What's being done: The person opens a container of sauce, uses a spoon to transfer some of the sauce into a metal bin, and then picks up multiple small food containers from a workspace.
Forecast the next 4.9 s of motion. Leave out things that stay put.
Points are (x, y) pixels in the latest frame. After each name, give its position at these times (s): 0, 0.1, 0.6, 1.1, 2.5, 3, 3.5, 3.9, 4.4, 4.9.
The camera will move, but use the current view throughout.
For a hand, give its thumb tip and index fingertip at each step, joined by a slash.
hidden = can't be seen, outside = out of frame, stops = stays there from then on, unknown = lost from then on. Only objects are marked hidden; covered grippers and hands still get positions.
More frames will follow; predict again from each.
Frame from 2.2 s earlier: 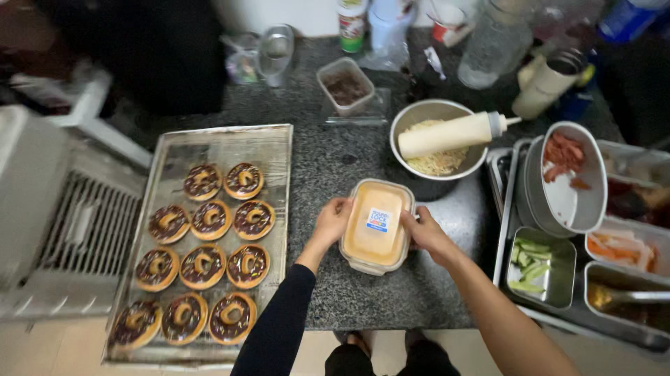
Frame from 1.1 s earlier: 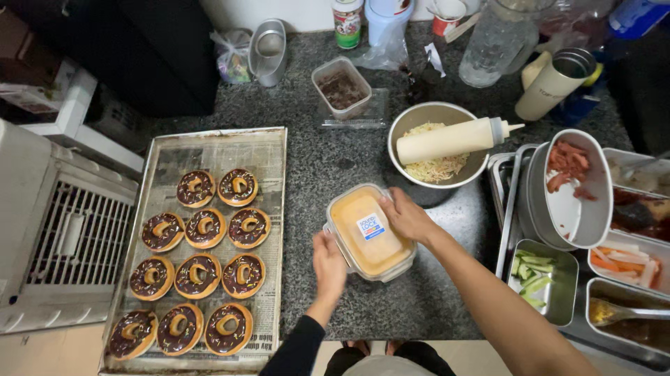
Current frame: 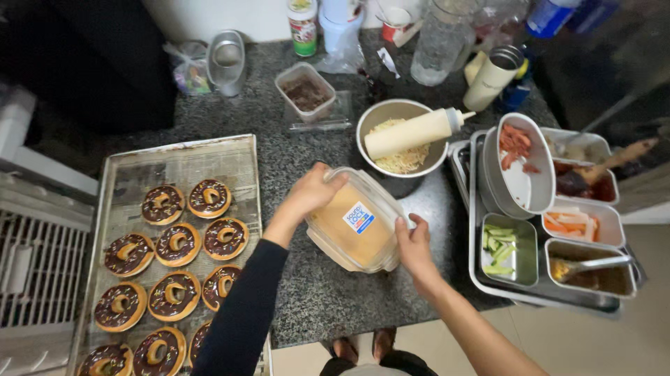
clear plastic clip lid: (357, 218) (346, 205) (282, 146) (289, 165) (353, 176) stops
rectangular metal sauce bin: (589, 268) (589, 268) (589, 268) (589, 268) (590, 272) (622, 267) (648, 261) (623, 245) (514, 224) (484, 211)
metal spoon: (589, 265) (589, 265) (589, 265) (589, 265) hidden hidden outside outside (464, 216) (411, 242)
left hand: (348, 174)/(329, 170) (333, 161)/(318, 158) (268, 171)/(264, 158) (289, 198)/(292, 188) (647, 257)/(655, 257) outside outside outside (465, 236)/(461, 225) (411, 262)/(410, 250)
right hand: (399, 217)/(413, 212) (391, 207)/(404, 201) (372, 173)/(379, 167) (383, 187)/(381, 186) (630, 310)/(656, 251) (649, 305)/outside outside (649, 289)/outside (527, 259)/(565, 212) (490, 242)/(526, 204)

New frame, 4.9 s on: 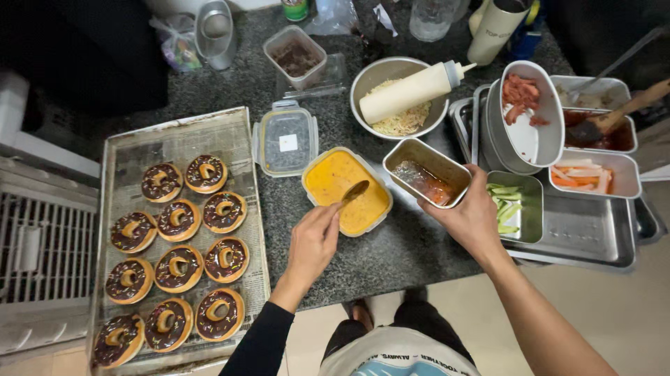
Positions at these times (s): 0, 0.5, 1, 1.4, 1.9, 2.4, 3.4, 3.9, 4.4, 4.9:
rectangular metal sauce bin: (426, 173) (431, 174) (435, 172) (437, 172) (437, 171) (432, 167) (404, 166) (402, 166) (418, 166) (421, 168)
metal spoon: (347, 200) (353, 200) (358, 202) (357, 209) (355, 211) (346, 210) (368, 160) (392, 162) (341, 195) (349, 214)
left hand: (336, 216)/(337, 204) (348, 228)/(350, 210) (347, 211)/(348, 205) (345, 217)/(349, 214) (337, 221)/(345, 217) (321, 218)/(329, 214) (344, 156)/(352, 152) (380, 191)/(389, 171) (330, 210)/(334, 198) (339, 226)/(340, 218)
right hand: (423, 203)/(466, 166) (427, 202)/(472, 168) (433, 199)/(476, 163) (435, 199)/(477, 164) (434, 198)/(475, 162) (429, 194)/(471, 159) (403, 197)/(440, 153) (402, 197)/(440, 153) (417, 195)/(457, 155) (419, 198)/(460, 158)

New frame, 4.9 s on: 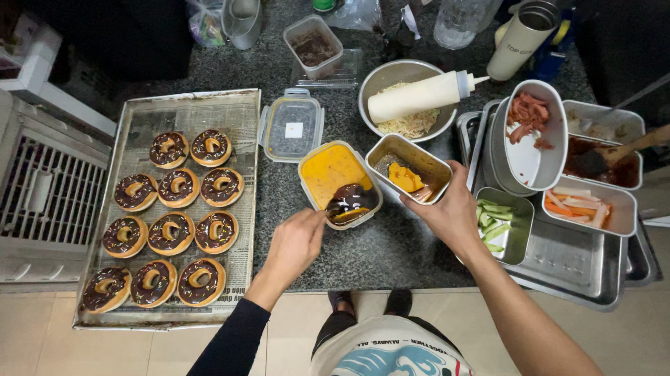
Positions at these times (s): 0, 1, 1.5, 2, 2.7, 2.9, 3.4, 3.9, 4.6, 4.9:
rectangular metal sauce bin: (408, 169) (415, 172) (412, 171) (412, 168) (377, 179) (378, 177) (407, 175) (419, 182) (408, 184) (397, 185)
metal spoon: (333, 211) (338, 209) (324, 203) (308, 180) (361, 177) (356, 178) (314, 198) (329, 212) (321, 177) (358, 176)
left hand: (321, 223)/(323, 215) (322, 208)/(329, 206) (295, 204)/(303, 201) (273, 182)/(285, 178) (342, 201)/(352, 183) (340, 197)/(349, 180) (296, 203)/(299, 197) (303, 214)/(312, 211) (285, 180)/(297, 175) (337, 187)/(342, 176)
right hand: (404, 199)/(448, 161) (410, 202)/(456, 165) (407, 199)/(453, 162) (405, 196)/(454, 158) (378, 211)/(414, 164) (380, 208)/(418, 161) (405, 204)/(448, 164) (416, 213)/(458, 174) (407, 214)/(448, 171) (396, 216)/(436, 171)

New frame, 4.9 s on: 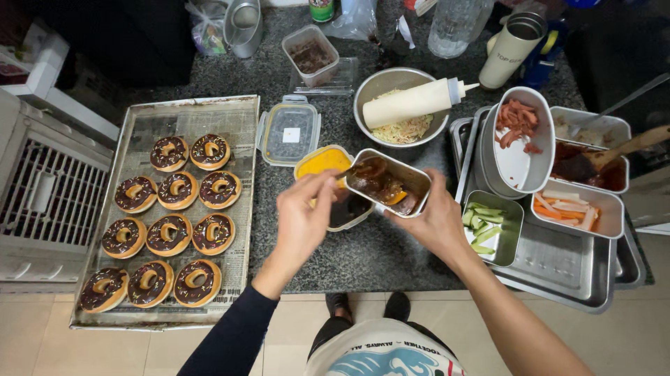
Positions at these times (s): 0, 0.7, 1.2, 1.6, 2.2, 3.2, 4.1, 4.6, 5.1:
rectangular metal sauce bin: (388, 183) (398, 178) (408, 180) (408, 179) (386, 181) (404, 179) (402, 180) (379, 182) (384, 181)
metal spoon: (350, 172) (313, 185) (328, 213) (313, 196) (344, 171) (324, 211) (311, 190) (349, 175) (326, 176)
left hand: (330, 182)/(335, 172) (296, 195)/(298, 186) (305, 212)/(313, 209) (284, 200)/(294, 195) (328, 177)/(332, 169) (311, 221)/(314, 216) (277, 197)/(288, 191) (335, 192)/(338, 178) (308, 197)/(312, 184)
right hand: (387, 213)/(426, 169) (398, 208)/(438, 168) (406, 208)/(444, 170) (407, 206)/(446, 167) (385, 211)/(423, 167) (403, 210)/(441, 168) (401, 210)/(438, 169) (379, 212)/(415, 169) (383, 212)/(419, 169)

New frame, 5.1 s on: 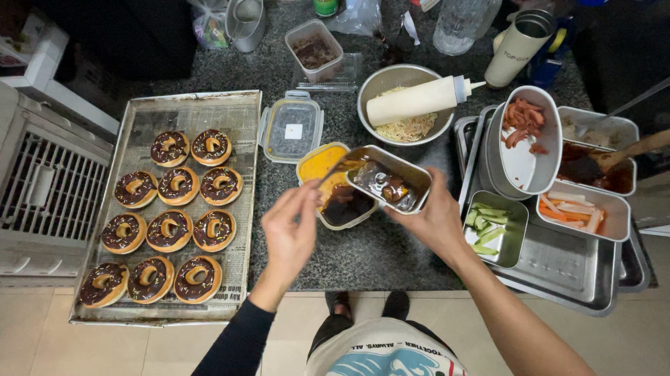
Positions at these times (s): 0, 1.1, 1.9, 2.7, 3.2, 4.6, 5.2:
rectangular metal sauce bin: (388, 180) (407, 177) (393, 172) (404, 175) (407, 175) (383, 175) (401, 173)
metal spoon: (330, 174) (314, 198) (377, 162) (322, 206) (329, 212) (370, 175) (319, 197)
left hand: (311, 196)/(316, 182) (283, 203)/(293, 197) (358, 195)/(366, 177) (305, 214)/(308, 209) (305, 217)/(313, 213) (351, 206)/(361, 185) (302, 209)/(305, 200)
right hand: (387, 211)/(424, 168) (405, 207)/(443, 167) (389, 203)/(431, 161) (401, 205)/(442, 165) (404, 205)/(445, 166) (379, 204)/(419, 164) (399, 203)/(440, 163)

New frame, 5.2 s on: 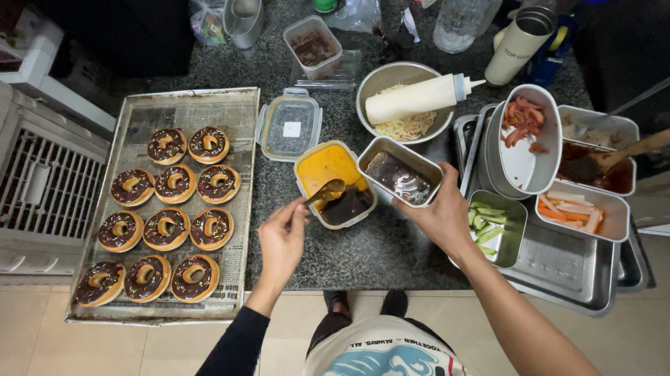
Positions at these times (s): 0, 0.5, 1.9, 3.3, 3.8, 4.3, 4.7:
rectangular metal sauce bin: (400, 171) (405, 170) (383, 174) (407, 176) (400, 176) (384, 181) (382, 182)
metal spoon: (317, 195) (327, 209) (363, 165) (320, 211) (309, 179) (351, 173) (342, 194)
left hand: (300, 208)/(303, 199) (304, 217)/(313, 213) (342, 194)/(348, 177) (294, 216)/(303, 210) (273, 185)/(285, 179) (330, 184)/(335, 170) (344, 213)/(352, 194)
right hand: (397, 202)/(439, 161) (401, 200)/(443, 160) (378, 205)/(419, 165) (402, 205)/(448, 167) (394, 206)/(441, 166) (378, 211)/(419, 174) (377, 212)/(418, 174)

